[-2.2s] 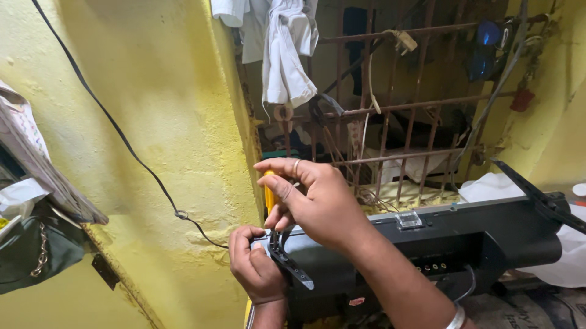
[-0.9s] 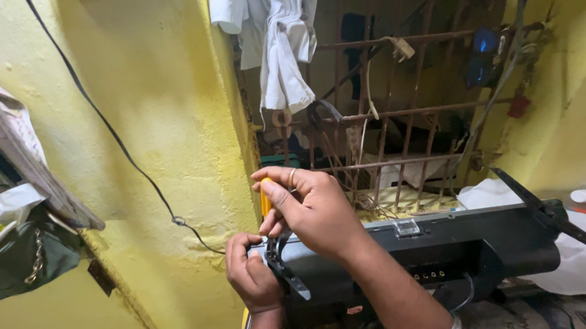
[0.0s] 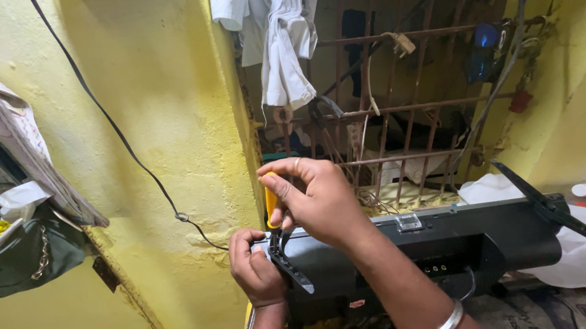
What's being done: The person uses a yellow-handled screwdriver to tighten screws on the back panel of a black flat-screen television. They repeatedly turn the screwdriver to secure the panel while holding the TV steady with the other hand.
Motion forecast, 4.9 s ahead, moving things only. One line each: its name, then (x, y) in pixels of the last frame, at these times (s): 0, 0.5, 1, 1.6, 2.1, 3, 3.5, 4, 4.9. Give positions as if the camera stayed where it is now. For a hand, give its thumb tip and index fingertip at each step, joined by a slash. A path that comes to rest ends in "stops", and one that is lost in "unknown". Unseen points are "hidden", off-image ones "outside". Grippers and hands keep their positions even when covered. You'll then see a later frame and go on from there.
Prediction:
right hand: (267, 181)/(261, 177) (266, 181)/(259, 174) (257, 190)/(260, 182) (256, 187)/(268, 185) (266, 182)/(261, 179) (260, 184)/(273, 180) (274, 176)/(264, 179) (270, 183)/(265, 177) (274, 177)/(263, 178)

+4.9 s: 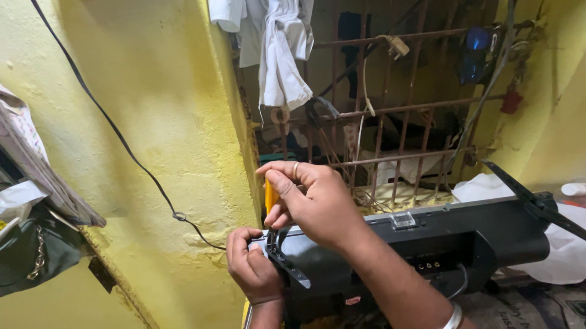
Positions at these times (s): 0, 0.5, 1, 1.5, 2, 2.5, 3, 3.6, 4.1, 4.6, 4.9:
right hand: (270, 175)/(259, 177) (264, 184)/(264, 176) (257, 187)/(273, 183) (267, 179)/(262, 172) (269, 179)/(263, 175) (257, 187)/(260, 174) (263, 179)/(268, 178) (270, 180)/(263, 175) (267, 181)/(260, 171) (264, 185)/(271, 175) (269, 180)/(260, 175)

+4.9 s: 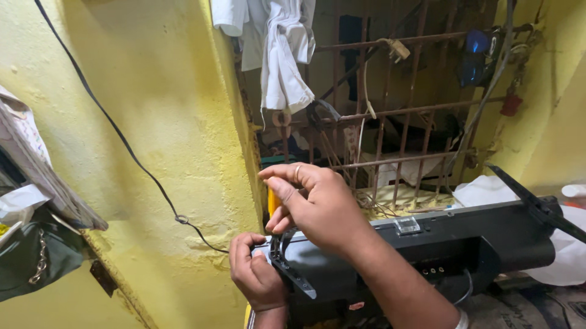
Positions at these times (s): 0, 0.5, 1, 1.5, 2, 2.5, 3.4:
right hand: (271, 183)/(262, 178) (264, 189)/(267, 180) (262, 186)/(271, 182) (266, 191)/(261, 179) (263, 191)/(260, 177) (266, 190)/(279, 182) (268, 189)/(268, 177)

